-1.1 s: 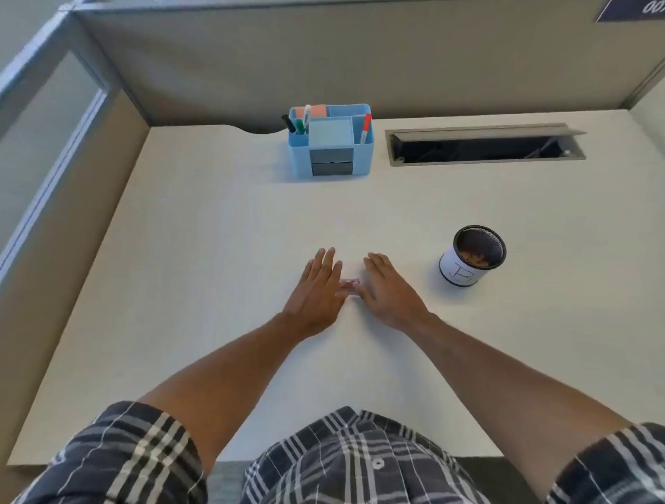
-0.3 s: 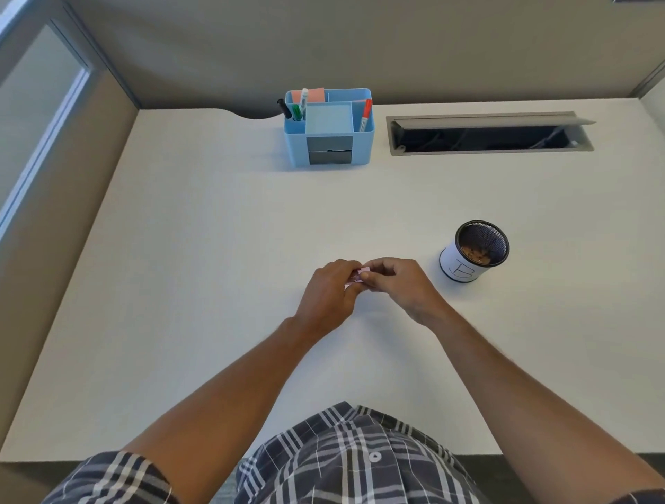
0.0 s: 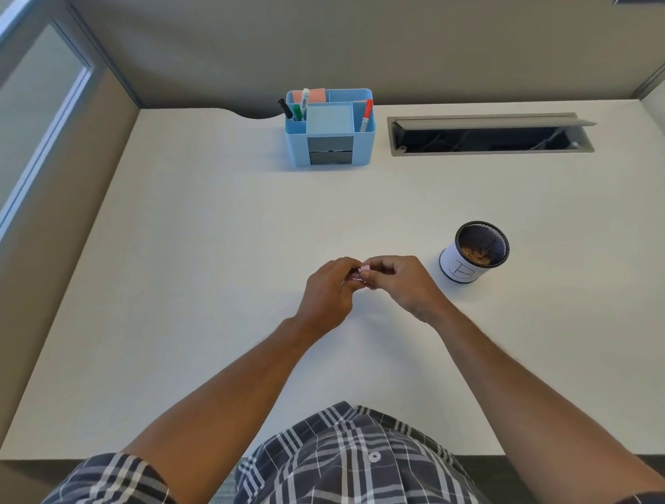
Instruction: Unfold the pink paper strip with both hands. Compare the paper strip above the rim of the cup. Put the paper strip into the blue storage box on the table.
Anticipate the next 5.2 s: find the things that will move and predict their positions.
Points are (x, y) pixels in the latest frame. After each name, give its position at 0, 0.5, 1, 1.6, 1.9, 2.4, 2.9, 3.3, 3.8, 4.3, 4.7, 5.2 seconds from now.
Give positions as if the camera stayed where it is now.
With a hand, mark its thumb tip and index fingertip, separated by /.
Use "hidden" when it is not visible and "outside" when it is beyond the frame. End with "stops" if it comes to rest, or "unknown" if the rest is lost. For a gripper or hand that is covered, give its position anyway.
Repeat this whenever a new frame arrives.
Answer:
small pink translucent case (the paper strip): (355, 275) (363, 268) (445, 228) (488, 234) (473, 222) (460, 221) (454, 222) (436, 220) (361, 194) (333, 130) (339, 123) (340, 126)
tiny pink end piece: hidden (382, 255) (502, 216) (526, 231) (517, 227) hidden hidden hidden hidden hidden hidden hidden
left hand: (357, 279)/(362, 271) (356, 275)/(366, 263) (426, 237)/(439, 204) (482, 239)/(504, 187) (466, 222)/(474, 193) (445, 227)/(450, 215) (442, 232)/(450, 214) (422, 230)/(431, 216) (349, 209)/(353, 189) (314, 139)/(322, 131) (324, 130)/(332, 117) (324, 134)/(333, 121)
right hand: (362, 273)/(359, 272) (381, 259)/(379, 255) (507, 220)/(503, 215) (521, 233)/(520, 222) (517, 228)/(513, 216) (485, 224)/(484, 212) (473, 221)/(469, 209) (451, 220)/(447, 211) (378, 222)/(388, 199) (347, 251)/(362, 229) stops

